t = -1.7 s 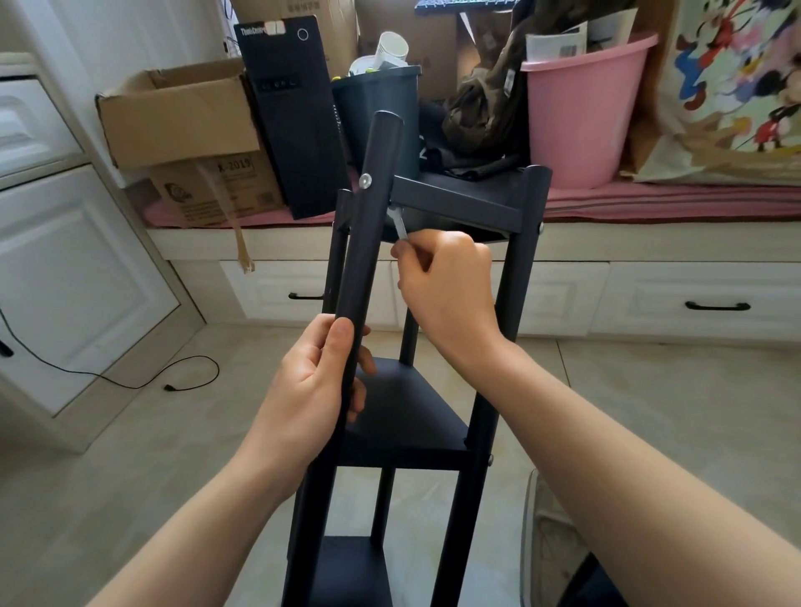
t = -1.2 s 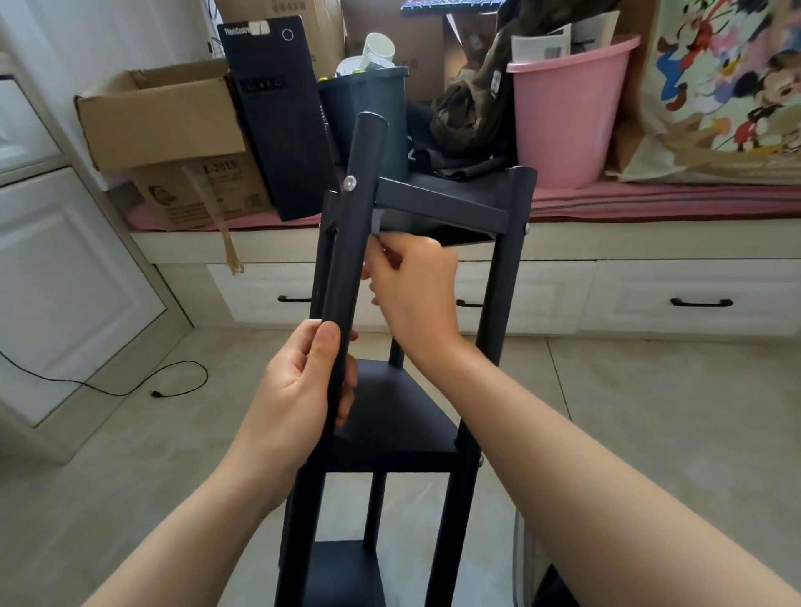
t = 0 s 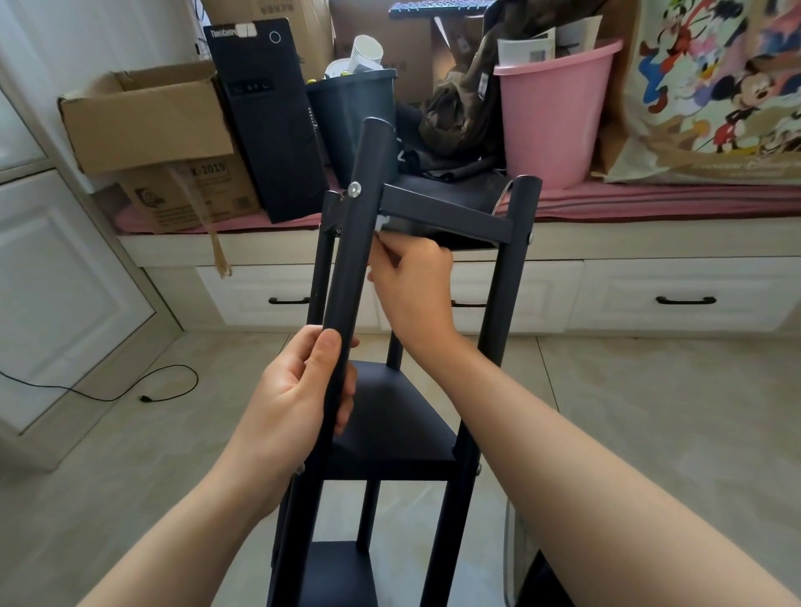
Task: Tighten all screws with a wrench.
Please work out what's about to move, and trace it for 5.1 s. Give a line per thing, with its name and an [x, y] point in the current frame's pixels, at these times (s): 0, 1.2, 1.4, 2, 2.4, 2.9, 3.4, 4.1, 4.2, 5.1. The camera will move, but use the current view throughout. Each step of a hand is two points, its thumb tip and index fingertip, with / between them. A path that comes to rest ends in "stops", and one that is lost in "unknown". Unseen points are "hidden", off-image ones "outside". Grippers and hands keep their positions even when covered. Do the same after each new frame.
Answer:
small silver wrench: [380, 228] [392, 229] [388, 231] [393, 236] [396, 240] [398, 233] [384, 231] [383, 248] [392, 251] [474, 242]
left hand: [332, 329]/[353, 358] [337, 327]/[360, 349] [337, 329]/[360, 352] [350, 335]/[375, 359] [338, 332]/[363, 352] [338, 331]/[362, 352] [334, 332]/[364, 353] [326, 329]/[354, 349] [322, 324]/[352, 347] [327, 301]/[343, 326]
right hand: [372, 236]/[365, 262] [395, 240]/[383, 254] [389, 235]/[378, 259] [383, 239]/[374, 260] [399, 257]/[397, 283] [399, 242]/[390, 268] [378, 237]/[365, 258] [379, 268]/[368, 288] [388, 275]/[382, 296] [467, 268]/[452, 287]

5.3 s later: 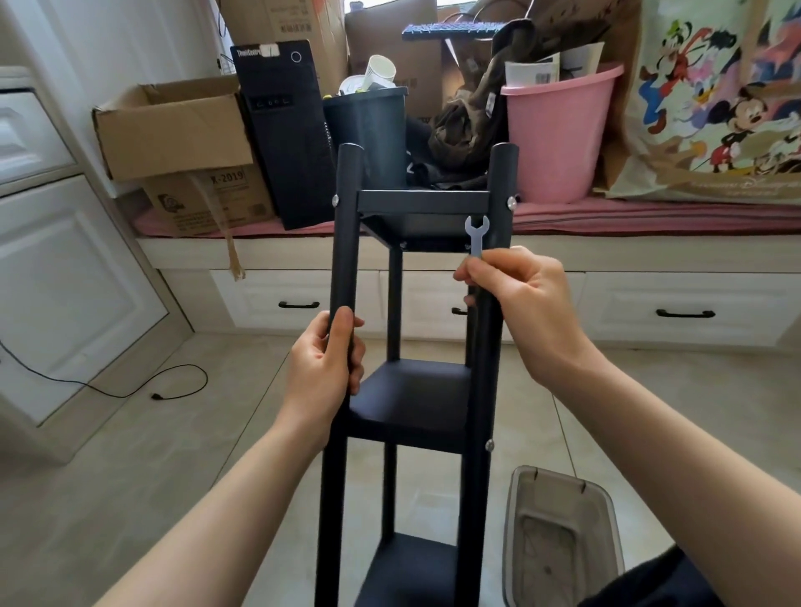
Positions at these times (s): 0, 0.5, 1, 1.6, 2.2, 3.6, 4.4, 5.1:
black three-tier shelf rack: [411, 404] [435, 387] [430, 384] [415, 395] [418, 397] [409, 398] stops
small silver wrench: [477, 239] [488, 236] [449, 234] [440, 228] [407, 251] hidden [385, 241] [384, 238]
left hand: [344, 303]/[364, 328] [358, 289]/[376, 315] [385, 321]/[394, 316] [397, 302]/[417, 317] [364, 297]/[396, 336] [356, 295]/[391, 338] [337, 287]/[366, 331] [336, 288]/[365, 334]
right hand: [467, 262]/[454, 275] [483, 259]/[467, 272] [448, 254]/[432, 264] [432, 254]/[418, 273] [407, 271]/[394, 288] [383, 246]/[373, 265] [390, 258]/[375, 272] [383, 246]/[372, 256]

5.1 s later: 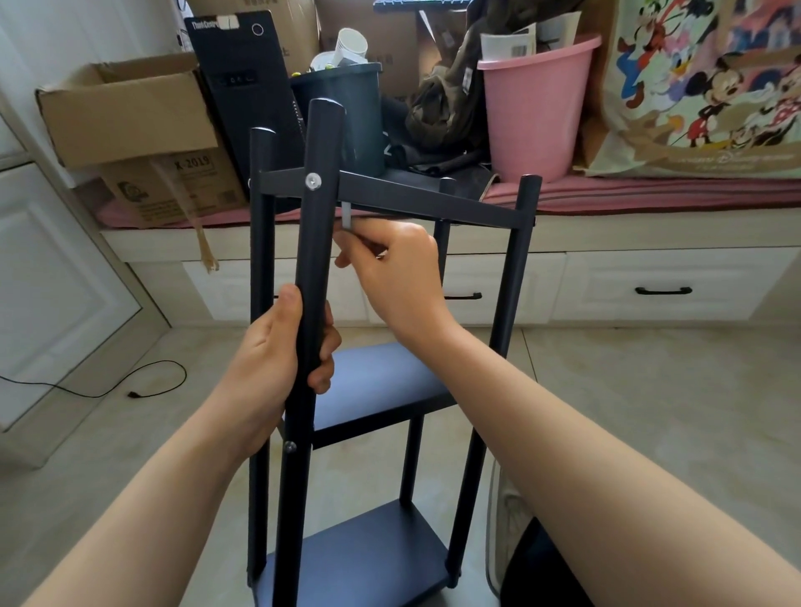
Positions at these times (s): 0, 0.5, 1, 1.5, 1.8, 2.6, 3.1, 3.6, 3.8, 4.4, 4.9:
black three-tier shelf rack: [370, 390] [369, 391] [371, 388] [376, 389] [378, 391] [372, 393] [374, 396] [368, 396] [358, 394] [329, 387] [329, 395]
small silver wrench: [347, 220] [351, 220] [355, 220] [361, 219] [362, 218] [395, 243] [413, 257] [501, 273] [491, 278] [437, 288] [413, 296]
left hand: [292, 276]/[330, 323] [302, 270]/[339, 325] [299, 264]/[338, 320] [298, 274]/[337, 323] [302, 275]/[343, 323] [301, 281]/[342, 330] [321, 297]/[315, 332] [310, 325]/[296, 331] [294, 318]/[274, 329] [226, 312]/[206, 315] [218, 331]/[204, 338]
right hand: [346, 230]/[335, 240] [342, 219]/[339, 238] [357, 234]/[362, 270] [364, 233]/[354, 248] [358, 229]/[348, 236] [348, 218]/[337, 233] [420, 275]/[409, 285] [498, 288]/[486, 299] [483, 291]/[474, 297] [441, 302]/[431, 312] [417, 310]/[408, 321]

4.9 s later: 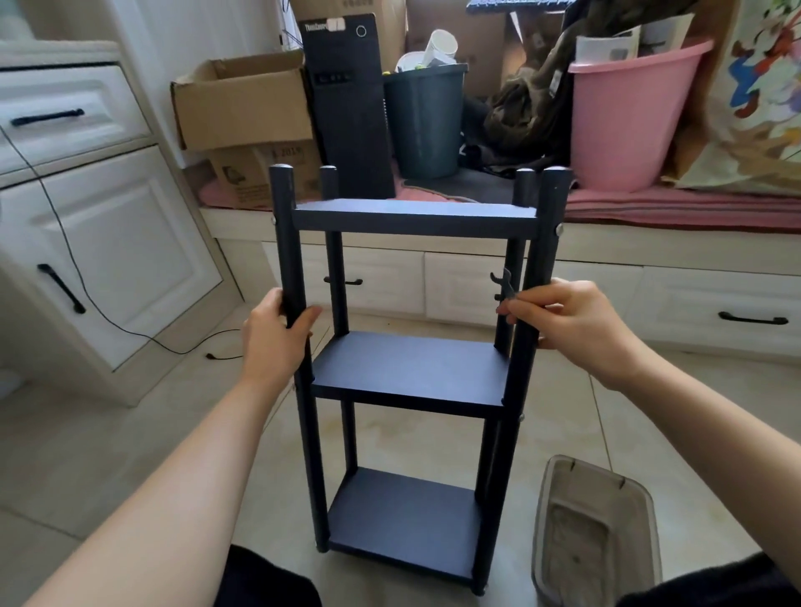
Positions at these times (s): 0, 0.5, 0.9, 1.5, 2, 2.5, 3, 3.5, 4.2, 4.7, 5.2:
black three-tier shelf rack: [413, 370] [423, 371] [411, 374] [449, 373] [460, 379] [481, 409] [497, 407] [509, 391] [521, 399] [515, 400] [516, 402]
small silver wrench: [506, 288] [504, 268] [473, 263] [466, 240] [490, 250] [485, 240] [517, 220] [502, 212] [495, 210] [487, 206] [506, 215]
left hand: [317, 302]/[307, 306] [328, 298]/[272, 250] [511, 368]/[500, 347] [500, 344]/[501, 335] [443, 315]/[447, 325] [461, 329]/[459, 343] [468, 329]/[475, 339] [484, 327]/[488, 331] [489, 332]/[494, 339] [481, 340]/[488, 343] [483, 343]/[490, 348]
right hand: [506, 302]/[499, 310] [499, 287]/[488, 292] [468, 283]/[458, 280] [470, 261]/[454, 263] [495, 269]/[477, 283] [490, 256]/[470, 265] [521, 228]/[499, 235] [507, 227]/[488, 236] [495, 218]/[483, 242] [484, 209]/[479, 242] [511, 228]/[490, 239]

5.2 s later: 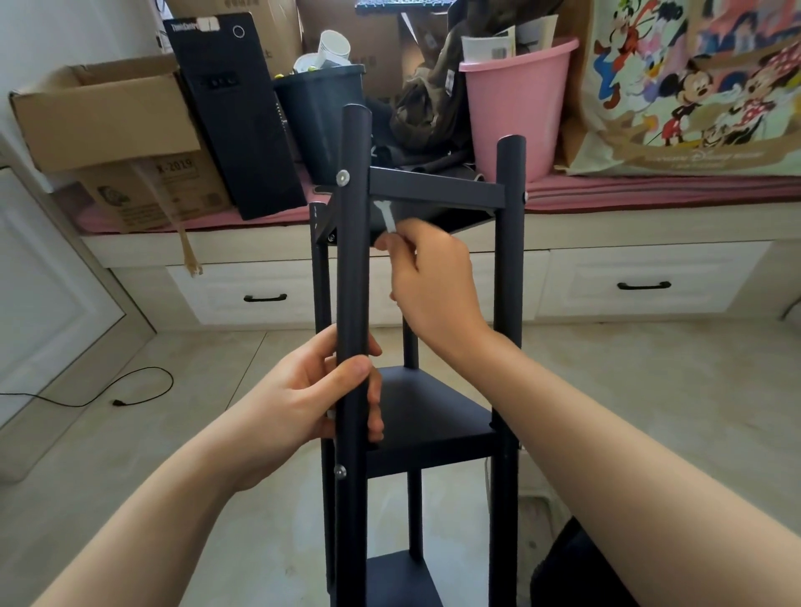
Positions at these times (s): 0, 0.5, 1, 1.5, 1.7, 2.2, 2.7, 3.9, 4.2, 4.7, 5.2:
black three-tier shelf rack: [411, 417] [416, 419] [417, 422] [413, 420] [413, 419] [415, 421] [415, 418] [394, 416] [391, 407] [385, 382] [358, 370]
small silver wrench: [388, 219] [385, 217] [386, 218] [387, 219] [387, 219] [387, 220] [375, 216] [413, 258] [446, 264] [445, 241] [421, 234]
left hand: [370, 360]/[381, 362] [374, 361]/[384, 364] [381, 368]/[384, 367] [376, 365]/[381, 366] [371, 358]/[379, 362] [379, 359]/[380, 362] [373, 360]/[379, 365] [349, 353]/[362, 350] [346, 340]/[357, 338] [359, 320]/[369, 308] [336, 388]/[310, 370]
right hand: [394, 233]/[377, 246] [388, 231]/[376, 245] [372, 225]/[376, 257] [374, 226]/[375, 255] [389, 237]/[375, 250] [401, 237]/[387, 260] [380, 227]/[370, 249] [424, 276]/[419, 285] [449, 279]/[444, 289] [438, 261]/[421, 267] [414, 254]/[399, 263]

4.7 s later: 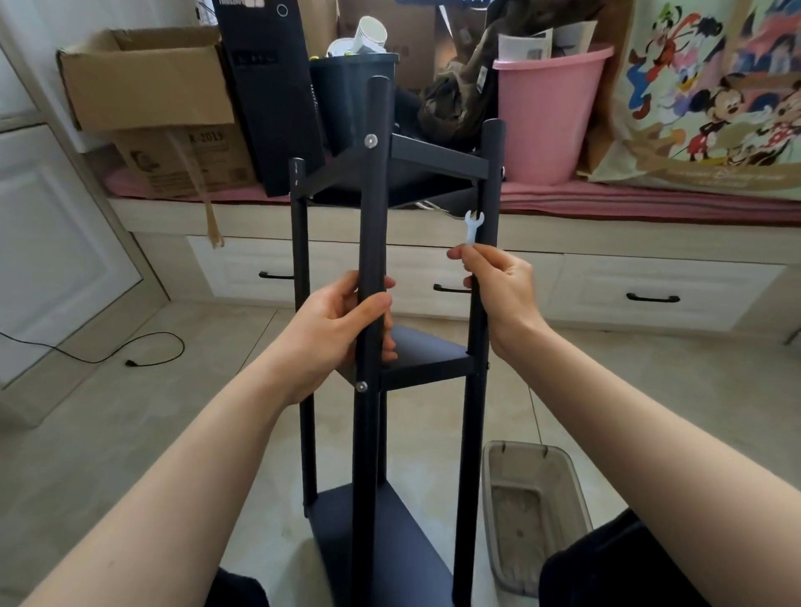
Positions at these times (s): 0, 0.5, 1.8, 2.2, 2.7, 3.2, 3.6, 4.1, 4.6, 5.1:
black three-tier shelf rack: [403, 357] [377, 344] [369, 338] [378, 315] [395, 306] [391, 305] [389, 305] [385, 306] [377, 307] [378, 310]
small silver wrench: [472, 229] [449, 221] [412, 374] [386, 356] [397, 332] [378, 323] [382, 318] [366, 317] [368, 322] [369, 327]
left hand: [386, 295]/[396, 285] [357, 357]/[334, 338] [358, 376]/[351, 360] [361, 340]/[362, 325] [376, 330]/[363, 312] [370, 333]/[350, 308] [371, 336]/[345, 306] [357, 339]/[336, 311] [347, 342]/[326, 318] [351, 345]/[327, 319]
right hand: [463, 249]/[447, 252] [441, 239]/[426, 247] [413, 389]/[403, 401] [390, 370]/[383, 378] [398, 342]/[384, 349] [380, 328]/[369, 341] [388, 325]/[374, 331] [363, 321]/[359, 330] [351, 320]/[350, 329] [373, 335]/[359, 345]

